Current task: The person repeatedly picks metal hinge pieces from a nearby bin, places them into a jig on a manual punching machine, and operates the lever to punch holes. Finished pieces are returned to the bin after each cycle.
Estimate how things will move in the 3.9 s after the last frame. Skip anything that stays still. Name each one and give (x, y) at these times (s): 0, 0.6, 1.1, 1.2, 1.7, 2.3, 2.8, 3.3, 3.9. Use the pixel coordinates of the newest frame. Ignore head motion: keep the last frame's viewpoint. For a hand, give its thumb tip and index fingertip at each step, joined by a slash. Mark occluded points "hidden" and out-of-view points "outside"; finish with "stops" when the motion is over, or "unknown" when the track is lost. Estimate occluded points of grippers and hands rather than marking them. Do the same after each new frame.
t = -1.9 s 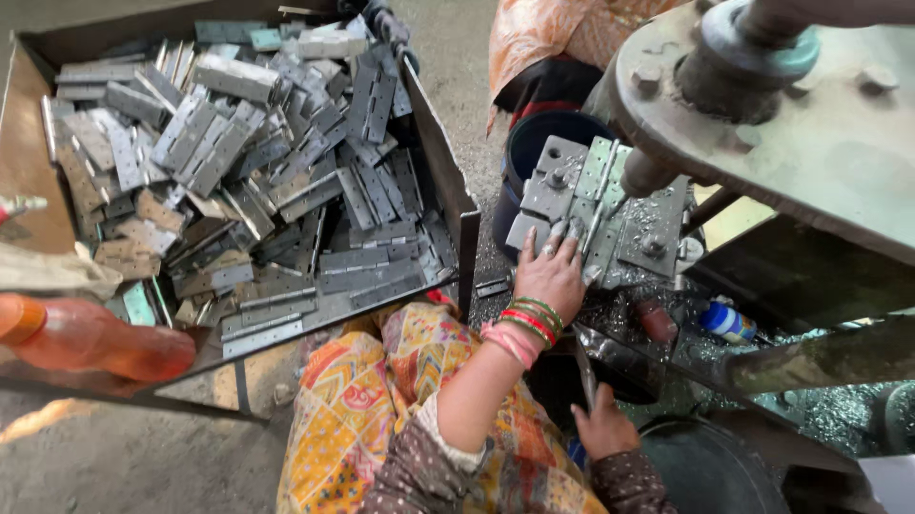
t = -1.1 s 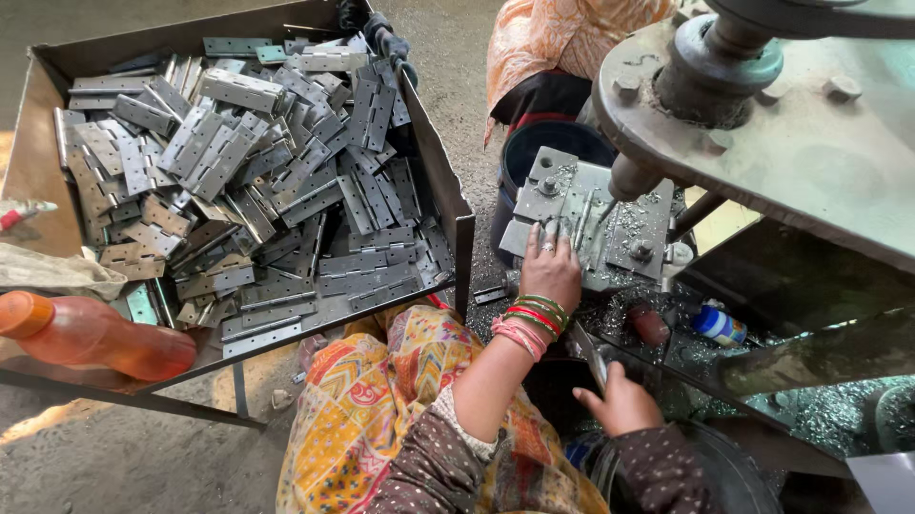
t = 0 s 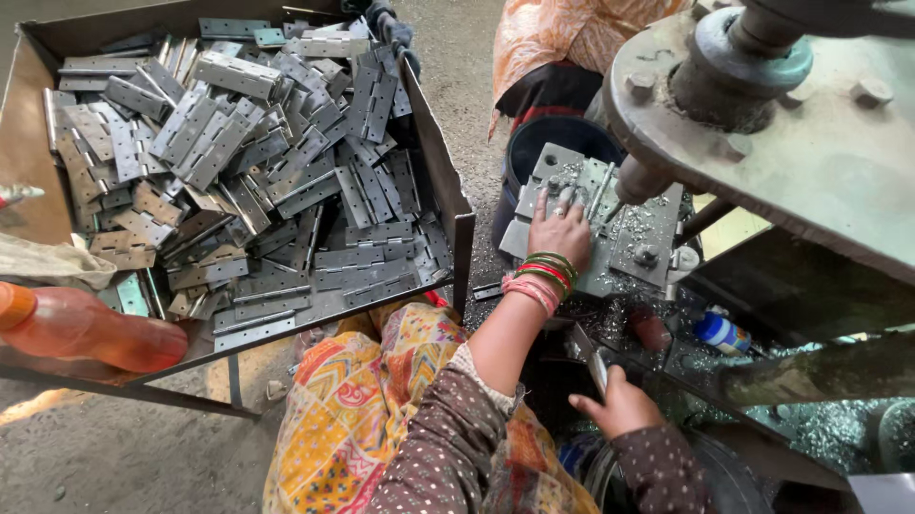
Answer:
metal machine lever: (596, 368) (604, 377) (601, 380) (601, 381) (598, 382) (593, 387) (598, 374) stops
steel hinge: (596, 196) (593, 244) (591, 283) (564, 255) (574, 252) (586, 252) (586, 236) (590, 219) (595, 198)
left hand: (580, 235)/(579, 227) (583, 287)/(577, 270) (575, 271)/(561, 252) (555, 252)/(544, 235) (584, 276)/(563, 234) (576, 281)/(569, 262) (582, 269)/(576, 249) (575, 256)/(577, 239) (578, 244)/(578, 237)
right hand: (576, 403)/(612, 393) (607, 378)/(637, 359) (610, 377)/(642, 362) (612, 379)/(642, 361) (606, 386)/(630, 368) (576, 406)/(614, 381) (580, 410)/(613, 401) stops

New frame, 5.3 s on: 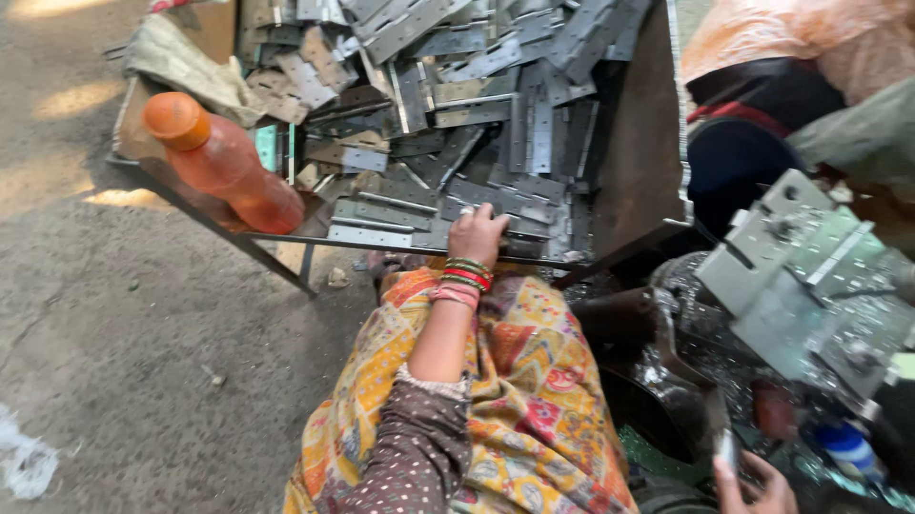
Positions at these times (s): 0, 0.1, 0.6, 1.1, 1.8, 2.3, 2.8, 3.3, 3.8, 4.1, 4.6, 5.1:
metal machine lever: (723, 443) (715, 441) (703, 451) (704, 437) (695, 425) (698, 423) (694, 427) (691, 440) (734, 446) (729, 448) (733, 450) (663, 440)
steel hinge: (512, 224) (514, 229) (767, 319) (784, 327) (799, 291) (810, 274) (822, 263) (817, 262) (793, 377) (754, 290) (770, 321) (763, 304)
left hand: (497, 228)/(501, 223) (499, 226)/(506, 216) (742, 366)/(765, 329) (770, 357)/(760, 320) (774, 320)/(771, 298) (767, 320)/(765, 308) (772, 309)/(765, 307) (778, 298)/(765, 297) (786, 385)/(785, 373) (811, 347)/(811, 333) (768, 369)/(771, 324) (760, 342)/(754, 322)
right hand: (721, 454)/(746, 455) (707, 457)/(738, 451) (689, 458)/(721, 452) (675, 453)/(718, 457) (664, 449)/(702, 459) (664, 447)/(705, 457) (662, 451)/(702, 457) (667, 458)/(703, 456) (739, 460)/(789, 457) (727, 459)/(777, 456) (722, 460)/(767, 454) (641, 453)/(677, 451)

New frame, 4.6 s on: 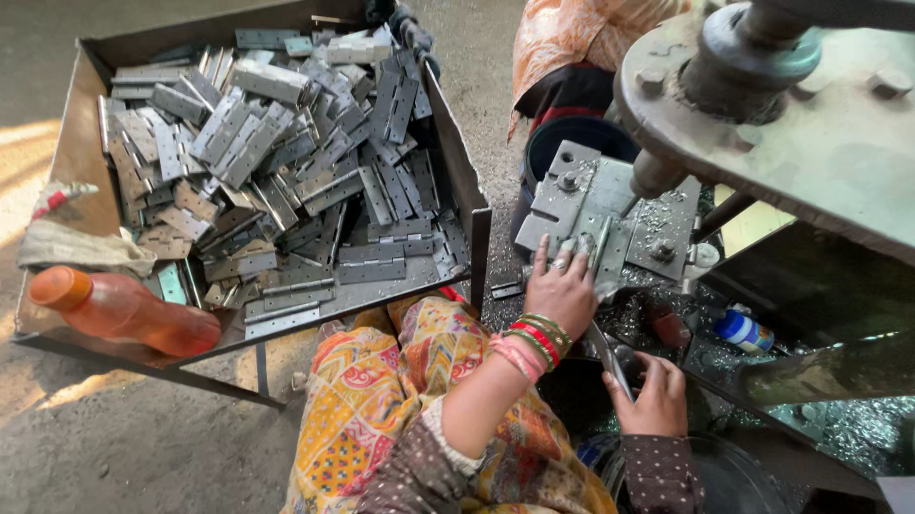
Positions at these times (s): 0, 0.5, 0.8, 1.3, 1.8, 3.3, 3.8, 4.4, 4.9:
metal machine lever: (613, 367) (590, 390) (613, 371) (604, 371) (604, 385) (644, 364) (652, 361) (660, 356) (615, 363)
steel hinge: (598, 253) (592, 243) (597, 235) (598, 219) (610, 206) (609, 180) stops
left hand: (595, 289)/(585, 254) (585, 271)/(580, 258) (586, 269)/(583, 249) (591, 248)/(585, 236) (585, 251)/(589, 238) (401, 248)/(378, 212) (353, 248)/(352, 216) (368, 268)/(356, 245) (358, 255)/(355, 245)
right hand: (608, 378)/(639, 358) (576, 409)/(605, 394) (595, 404)/(628, 399) (585, 397)/(621, 392) (580, 404)/(615, 396) (623, 383)/(653, 386) unknown

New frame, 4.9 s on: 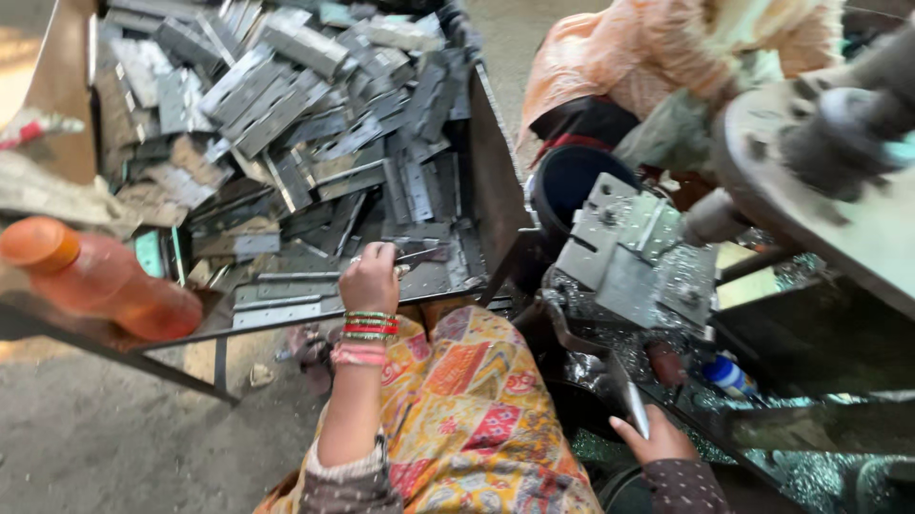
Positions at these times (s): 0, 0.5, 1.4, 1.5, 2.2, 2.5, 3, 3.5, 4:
metal machine lever: (632, 400) (625, 400) (603, 413) (599, 409) (611, 406) (600, 407) (610, 407) (644, 398) (646, 394)
steel hinge: (410, 258) (629, 295) (639, 275) (637, 270) (636, 257) (643, 239) (651, 223) (645, 256) (652, 293)
left hand: (391, 261)/(390, 251) (646, 337)/(648, 316) (623, 307)/(621, 287) (622, 307)/(619, 291) (626, 287)/(623, 273) (634, 274)/(630, 261) (639, 256)/(633, 249) (634, 296)/(640, 288) (667, 311)/(661, 301)
right hand: (614, 420)/(640, 418) (607, 418)/(637, 421) (591, 432)/(615, 430) (583, 433)/(610, 428) (589, 426)/(619, 422) (586, 430)/(614, 430) (589, 427)/(618, 425) (639, 397)/(672, 387) (647, 399)/(681, 388)

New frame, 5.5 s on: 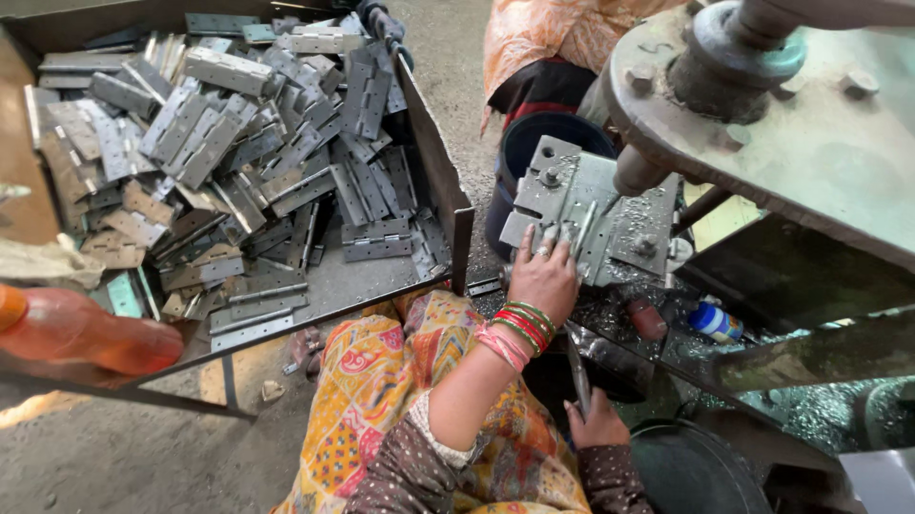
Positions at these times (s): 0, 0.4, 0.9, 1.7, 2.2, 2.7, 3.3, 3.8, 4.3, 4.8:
metal machine lever: (579, 380) (591, 366) (594, 362) (576, 384) (625, 362) (642, 364) (607, 364) (604, 381) (608, 380) (604, 366)
steel hinge: (580, 237) (584, 214) (587, 199) (593, 187) (601, 184) stops
steel hinge: (376, 240) (376, 240) (376, 240) (376, 240) (376, 240) (390, 236) (383, 243) (464, 224) (450, 214) (465, 198)
left hand: (572, 267)/(564, 252) (583, 241)/(573, 229) (577, 236)/(575, 225) (573, 229)/(572, 220) (390, 248)/(362, 219) (385, 238)/(348, 227) (369, 259)/(355, 242) (501, 253)/(492, 254) (481, 244)/(482, 242) (484, 249)/(491, 243)
right hand: (564, 399)/(591, 388) (574, 390)/(603, 381) (573, 387)/(607, 381) (560, 408)/(583, 405) (621, 375)/(645, 363) (642, 364)/(663, 361) (606, 376)/(627, 364) (597, 381)/(617, 369) stops

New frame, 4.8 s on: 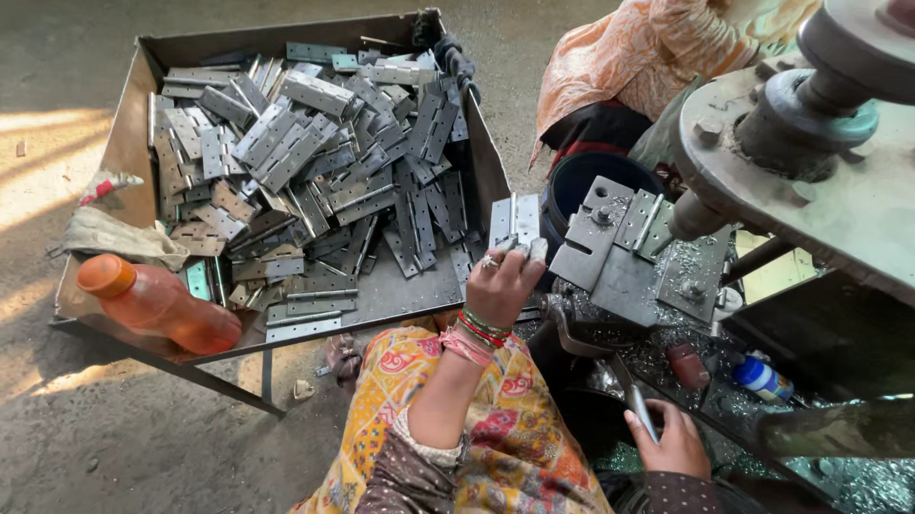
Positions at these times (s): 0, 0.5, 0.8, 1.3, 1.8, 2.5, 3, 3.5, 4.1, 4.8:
steel hinge: (515, 226) (589, 285) (624, 294) (628, 276) (635, 267) (636, 255) (648, 234) (647, 219) (643, 261) (614, 269)
left hand: (529, 276)/(536, 271) (590, 331)/(593, 327) (633, 337)/(643, 327) (627, 323)/(639, 292) (626, 307)/(618, 281) (626, 283)/(621, 264) (637, 268)/(633, 255) (631, 252)/(630, 250) (629, 301)/(628, 285) (642, 289)/(647, 268)
right hand: (631, 418)/(654, 411) (631, 420)/(656, 409) (631, 417)/(658, 404) (618, 422)/(653, 402) (619, 423)/(655, 409) (609, 429)/(641, 425) (616, 424)/(650, 420) (614, 422)/(650, 420) (638, 404)/(672, 389) (648, 404)/(682, 388)

